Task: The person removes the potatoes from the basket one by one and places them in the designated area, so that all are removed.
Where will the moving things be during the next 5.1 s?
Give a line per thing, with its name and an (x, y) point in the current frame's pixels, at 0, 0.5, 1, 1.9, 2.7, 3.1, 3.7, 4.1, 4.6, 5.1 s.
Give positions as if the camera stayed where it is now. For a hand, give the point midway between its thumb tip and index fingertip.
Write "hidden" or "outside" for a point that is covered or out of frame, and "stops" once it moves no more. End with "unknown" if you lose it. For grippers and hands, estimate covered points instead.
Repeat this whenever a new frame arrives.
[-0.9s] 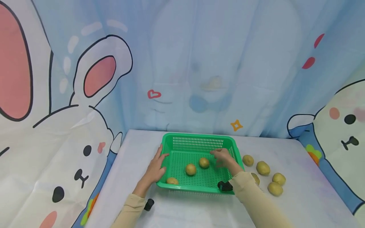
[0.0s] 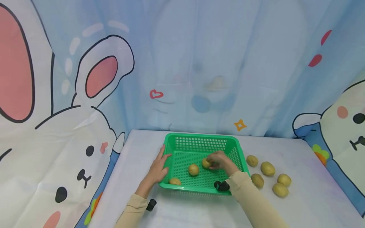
round yellow potato: (206, 163) (214, 156) (233, 154) (264, 183) (262, 195) stops
right hand: (217, 157) (224, 152) (244, 149) (275, 178) (273, 188) (276, 180) (255, 156) (230, 149) (209, 157) (204, 163)

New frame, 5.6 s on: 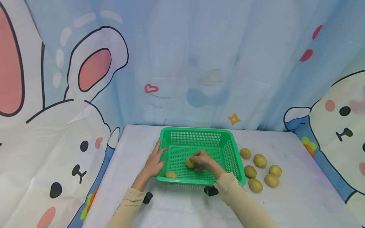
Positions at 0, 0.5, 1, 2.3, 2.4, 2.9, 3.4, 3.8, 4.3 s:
round golden potato: (190, 163) (208, 151) (240, 153) (273, 193) stops
right hand: (202, 156) (220, 146) (252, 149) (284, 186) (284, 187) (285, 182) (266, 159) (241, 147) (211, 150)

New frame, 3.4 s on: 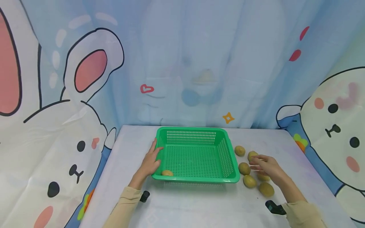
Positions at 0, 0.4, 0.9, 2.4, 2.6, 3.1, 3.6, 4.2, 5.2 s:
oblong yellow potato: (167, 174) (167, 174) (167, 174) (166, 172) (166, 172) (168, 171) (187, 156) (219, 150) (268, 169)
right hand: (259, 156) (235, 144) (207, 148) (177, 166) (176, 168) (178, 164) (197, 150) (229, 145) (279, 165)

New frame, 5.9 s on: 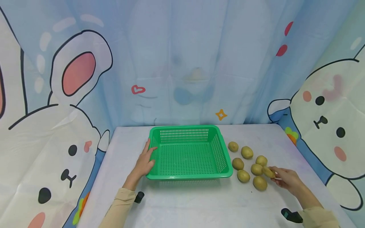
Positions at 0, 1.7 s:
oblong yellow potato: (269, 172) (271, 180)
right hand: (279, 166) (282, 174)

